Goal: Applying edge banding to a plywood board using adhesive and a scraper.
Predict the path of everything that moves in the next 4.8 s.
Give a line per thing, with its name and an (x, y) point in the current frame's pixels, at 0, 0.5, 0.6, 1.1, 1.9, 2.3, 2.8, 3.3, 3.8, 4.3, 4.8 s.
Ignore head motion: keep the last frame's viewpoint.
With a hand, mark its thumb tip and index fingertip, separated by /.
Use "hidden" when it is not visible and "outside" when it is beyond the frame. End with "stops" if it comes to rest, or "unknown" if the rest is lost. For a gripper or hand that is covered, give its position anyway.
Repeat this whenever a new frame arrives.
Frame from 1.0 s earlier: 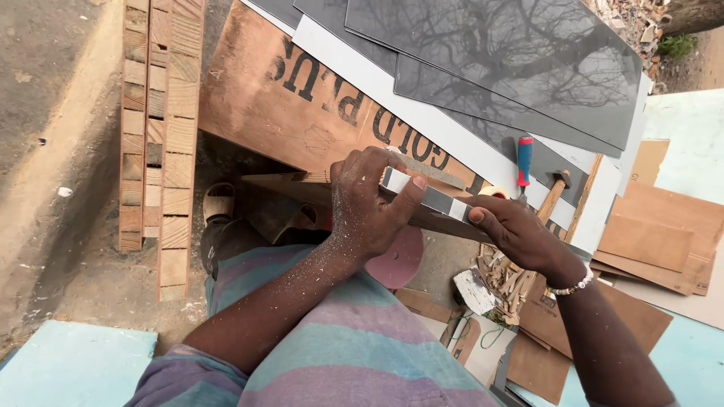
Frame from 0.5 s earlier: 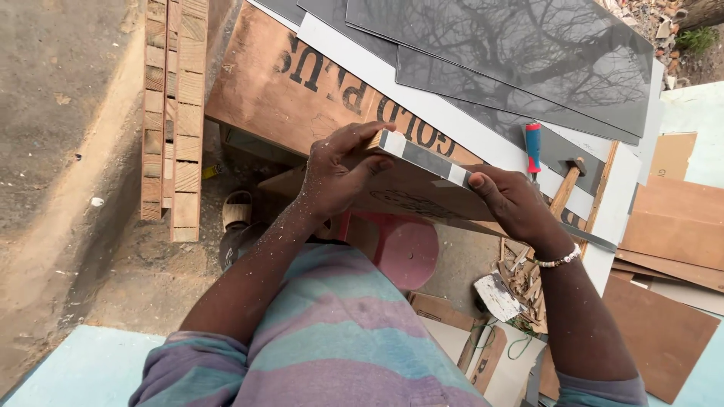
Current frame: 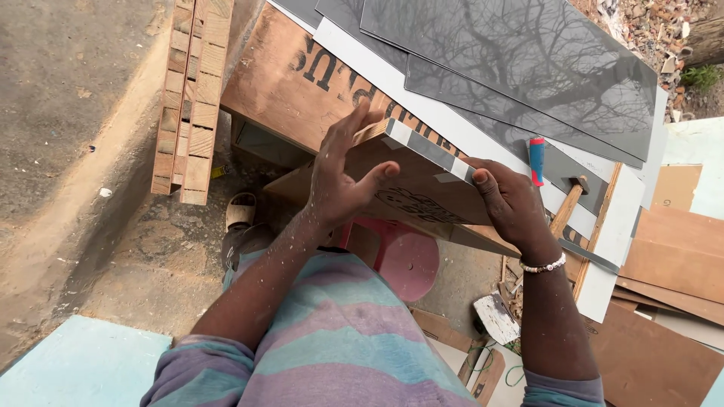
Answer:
plywood board with gray taped edge banding: (416, 192) (408, 194) (408, 194) (410, 186) (415, 189) (403, 201) (359, 236) (377, 196) (416, 164) (425, 142) (435, 147)
left hand: (396, 161)/(367, 100) (403, 158)/(404, 130) (405, 163)/(405, 133) (387, 185)/(371, 131) (392, 184)/(383, 120) (360, 190)/(340, 141) (207, 375)/(205, 389) (245, 246)/(244, 245) (418, 145)/(416, 103) (419, 137)/(418, 108) (420, 146)/(419, 117)
right hand: (479, 170)/(466, 164) (477, 173)/(466, 169) (478, 174)/(468, 170) (484, 171)/(474, 170) (478, 168)/(470, 166) (473, 170)/(470, 162) (425, 192)/(444, 181) (401, 169)/(422, 157) (417, 151)/(436, 144) (425, 153)/(446, 135) (441, 155)/(453, 137)

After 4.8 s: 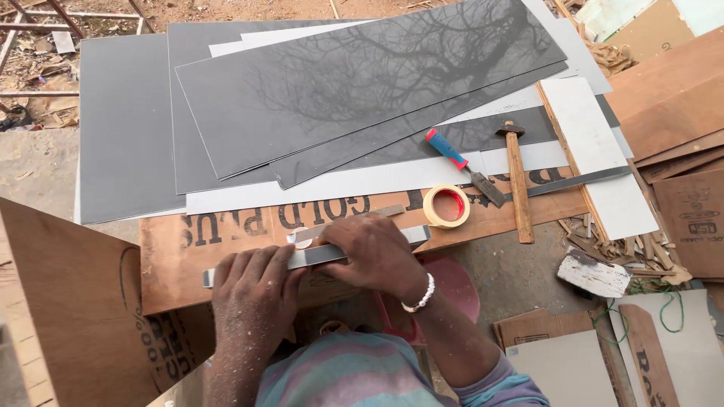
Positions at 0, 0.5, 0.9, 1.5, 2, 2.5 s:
plywood board with gray taped edge banding: (315, 262) (300, 264) (295, 276) (295, 268) (295, 275) (286, 271)
flat metal file: (345, 220) (345, 220) (345, 220) (345, 220) (296, 244) (311, 226)
left hand: (301, 270)/(286, 248) (288, 276)/(275, 251) (292, 285)/(268, 246) (382, 263)/(386, 242) (391, 261)/(384, 237) (377, 260)/(374, 233)
right hand: (323, 266)/(325, 244) (302, 270)/(314, 247) (332, 268)/(344, 222) (398, 248)/(399, 244) (344, 240)/(339, 227) (352, 232)/(353, 218)

